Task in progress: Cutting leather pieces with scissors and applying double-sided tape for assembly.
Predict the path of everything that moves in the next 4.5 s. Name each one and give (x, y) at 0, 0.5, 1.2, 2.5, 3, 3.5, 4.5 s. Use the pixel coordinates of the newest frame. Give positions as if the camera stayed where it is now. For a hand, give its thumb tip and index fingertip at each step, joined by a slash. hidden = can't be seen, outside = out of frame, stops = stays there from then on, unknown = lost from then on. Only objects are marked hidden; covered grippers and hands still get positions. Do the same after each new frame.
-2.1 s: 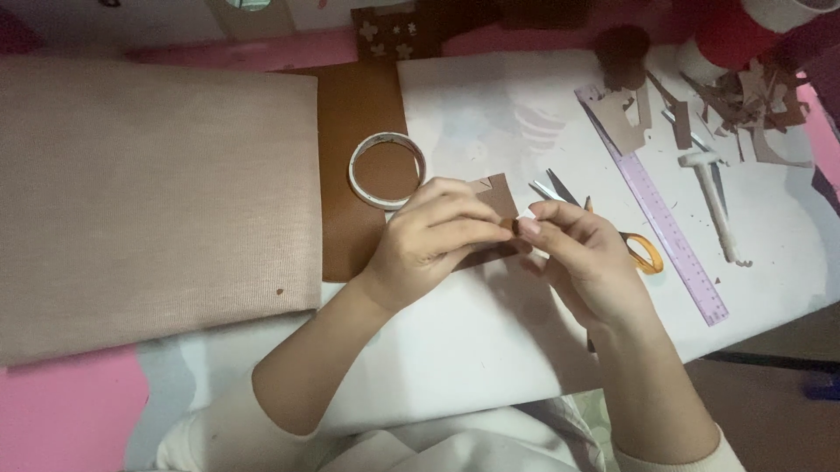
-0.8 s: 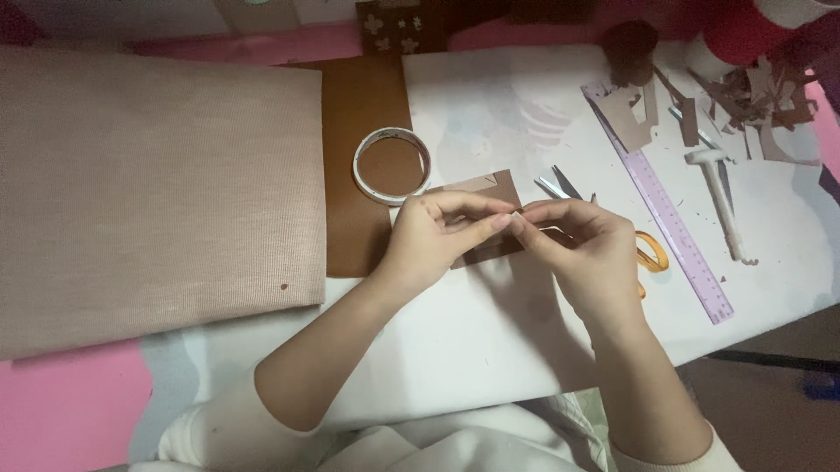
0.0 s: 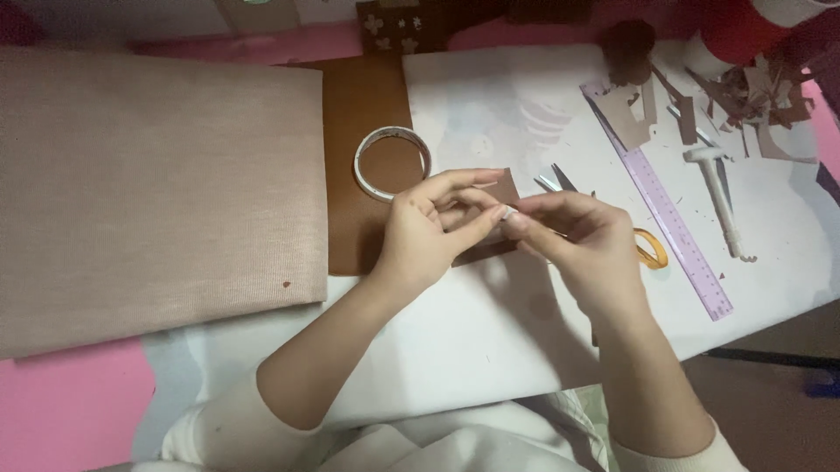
roll of white double-sided tape: (392, 164) (392, 164) (408, 151) (521, 172) (528, 179) (516, 186) (495, 181)
orange and black scissors: (595, 222) (595, 222) (595, 222) (577, 254) (804, 259) (723, 215) (552, 247)
tiny leather square with tape: (508, 211) (503, 207) (477, 217) stops
left hand: (504, 215)/(499, 173) (484, 203)/(495, 189) (429, 184)/(415, 177) (507, 212)/(510, 171) (525, 223)/(520, 196) (534, 227)/(531, 209) (517, 211)/(514, 182)
right hand: (508, 224)/(521, 207) (508, 208)/(512, 207) (506, 223)/(508, 211) (555, 309)/(596, 284) (609, 241)/(650, 241) (553, 205)/(601, 217) (521, 291)/(551, 299)

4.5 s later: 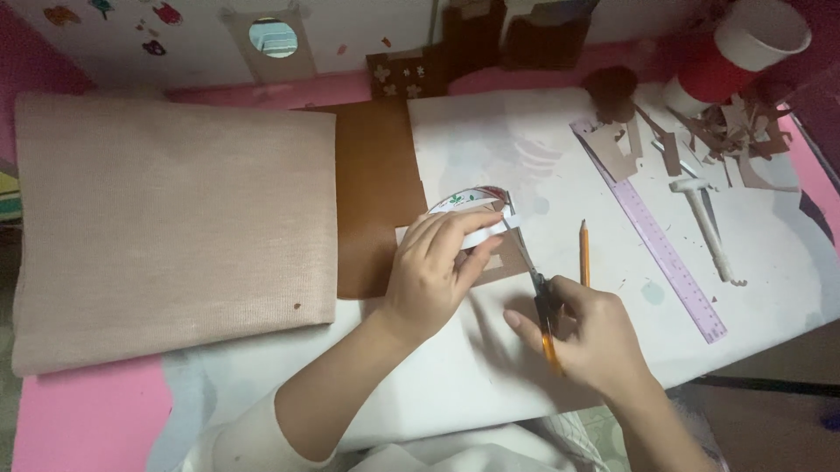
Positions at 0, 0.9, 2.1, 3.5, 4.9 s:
roll of white double-sided tape: (472, 216) (469, 214) (368, 214) stops
orange and black scissors: (535, 275) (531, 270) (562, 283) (585, 259) (585, 259)
tiny leather square with tape: hidden hidden hidden (477, 239) (501, 243)
left hand: (499, 242)/(494, 216) (493, 239)/(462, 215) (496, 244)/(493, 239) (461, 224)/(475, 222) (492, 252)/(497, 245)
right hand: (510, 319)/(540, 326) (512, 311)/(539, 332) (595, 304)/(613, 275) (497, 248)/(492, 204) (508, 242)/(508, 244)

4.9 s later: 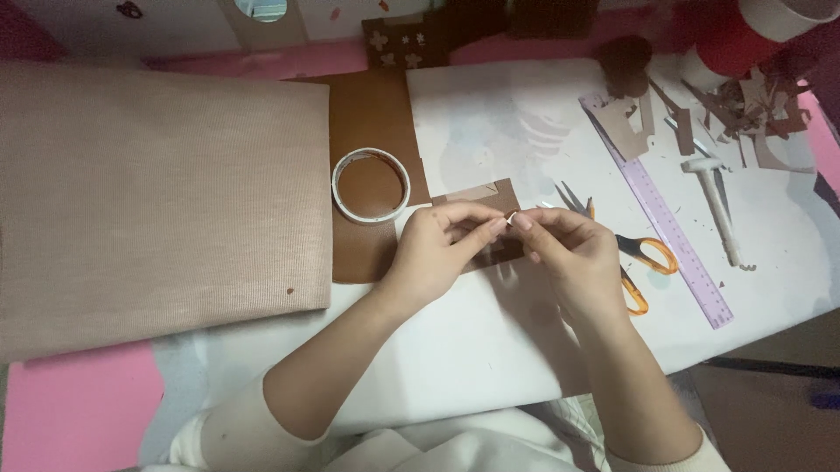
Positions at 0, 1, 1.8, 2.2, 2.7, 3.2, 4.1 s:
roll of white double-sided tape: (370, 185) (370, 185) (370, 185) (370, 185) (370, 185) (373, 175) (576, 202)
orange and black scissors: (604, 235) (604, 235) (604, 235) (604, 235) (604, 235) (609, 232) (761, 235)
left hand: (498, 229)/(503, 221) (497, 224)/(496, 218) (491, 227)/(496, 227) (456, 237)/(458, 235) (462, 240)/(465, 224) (414, 210)/(392, 185) (526, 245)/(534, 216)
right hand: (515, 218)/(515, 220) (501, 225)/(505, 213) (506, 223)/(504, 219) (498, 223)/(502, 211) (514, 219)/(522, 202) (623, 302)/(660, 257) (556, 236)/(619, 243)

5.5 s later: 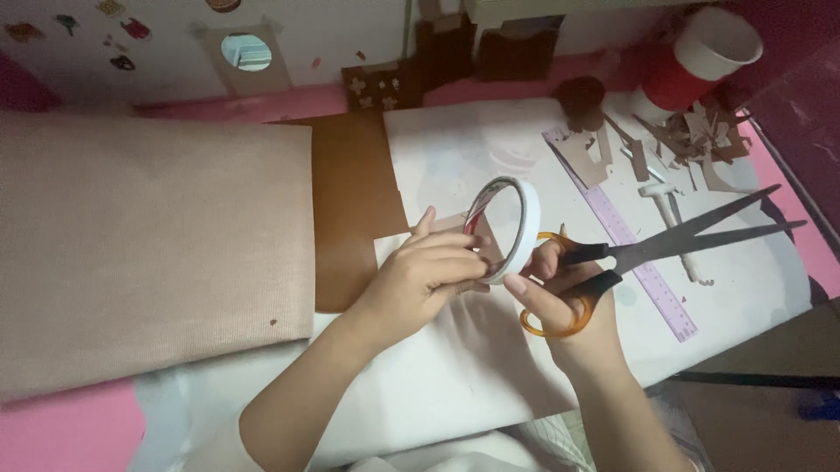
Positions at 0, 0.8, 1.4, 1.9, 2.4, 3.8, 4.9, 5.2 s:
roll of white double-sided tape: (503, 229) (469, 233) (451, 227) (437, 221) (438, 226) (352, 220) (351, 239) (351, 239)
orange and black scissors: (640, 252) (639, 266) (621, 247) (644, 262) (503, 284) (521, 293) (568, 293) (556, 291)
short strip of white tape: hidden hidden hidden hidden (486, 226) (501, 242) (465, 269) (467, 277)
left hand: (479, 283)/(491, 272) (482, 278)/(493, 266) (483, 259)/(491, 221) (477, 242)/(480, 220) (471, 251)/(462, 223) (404, 222)/(385, 214) (450, 266)/(447, 275) (455, 273)/(448, 279)
right hand: (508, 282)/(548, 278) (511, 252)/(561, 264) (514, 247)/(545, 249) (517, 267)/(557, 258) (492, 336)/(520, 342) (528, 312)/(562, 294) (603, 353)/(635, 297) (620, 339)/(602, 289)

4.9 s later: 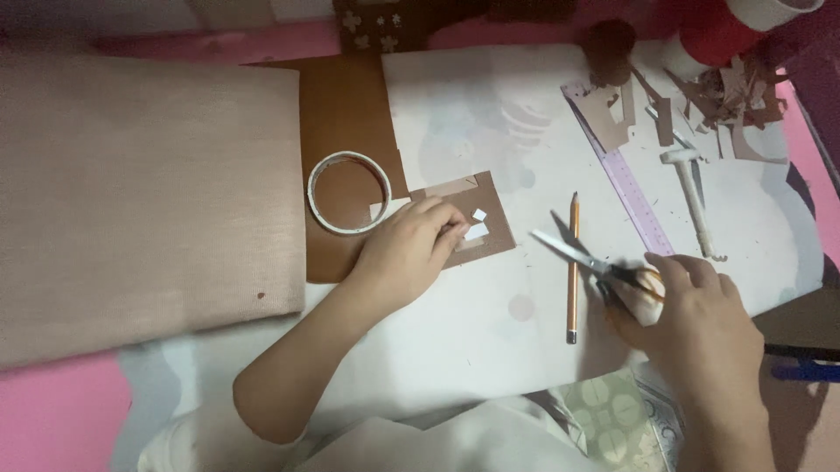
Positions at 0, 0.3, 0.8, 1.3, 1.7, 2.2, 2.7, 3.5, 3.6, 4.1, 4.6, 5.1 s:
short tan leather strip: (470, 241) (470, 241) (477, 248) (467, 244) (496, 237) (500, 232) (501, 232) (501, 232) (503, 230) (498, 234) (484, 235) (490, 229)
short strip of white tape: (476, 232) (477, 240) (484, 248) (513, 244) (541, 225) (506, 243) (503, 245) (500, 242) (500, 239) (495, 243) (483, 241) (490, 239)
left hand: (460, 228)/(455, 238) (465, 236)/(456, 241) (464, 245)/(461, 248) (463, 252)/(455, 241) (484, 262)/(486, 250) (483, 242)/(488, 240) (484, 242)/(488, 241) (485, 247)/(485, 240) (485, 245)/(483, 239) (489, 248)/(487, 242) (475, 239)/(482, 238) (480, 244)/(477, 240)
right hand: (617, 322)/(658, 264) (638, 309)/(622, 255) (496, 253)/(501, 251) (525, 257)/(528, 250) (507, 245)/(535, 227) (507, 251)/(512, 248) (502, 253)/(510, 253) (524, 237)/(523, 249) (546, 217)/(535, 222) (500, 237)/(499, 243) (496, 247)/(486, 250) (493, 247)/(496, 247)

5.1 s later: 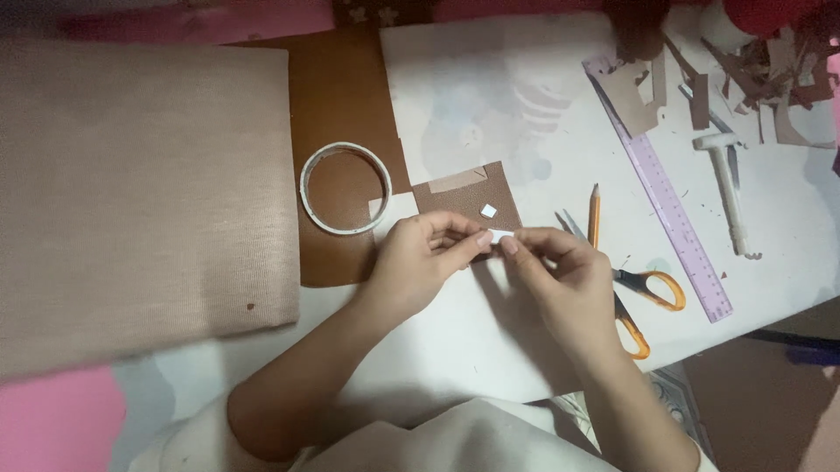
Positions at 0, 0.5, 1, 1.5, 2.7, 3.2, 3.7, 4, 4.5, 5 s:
left hand: (489, 242)/(485, 236) (488, 236)/(489, 229) (484, 239)/(490, 232) (481, 248)/(488, 240) (484, 243)/(491, 240) (485, 245)/(494, 238) (485, 243)/(493, 236) (487, 243)/(495, 233) (492, 251)/(498, 238) (492, 253)/(499, 245)
right hand: (503, 246)/(506, 244) (503, 234)/(500, 230) (515, 232)/(512, 229) (511, 251)/(508, 235) (506, 249)/(504, 238) (512, 239)/(513, 234) (505, 244)/(505, 231) (512, 244)/(514, 231) stops

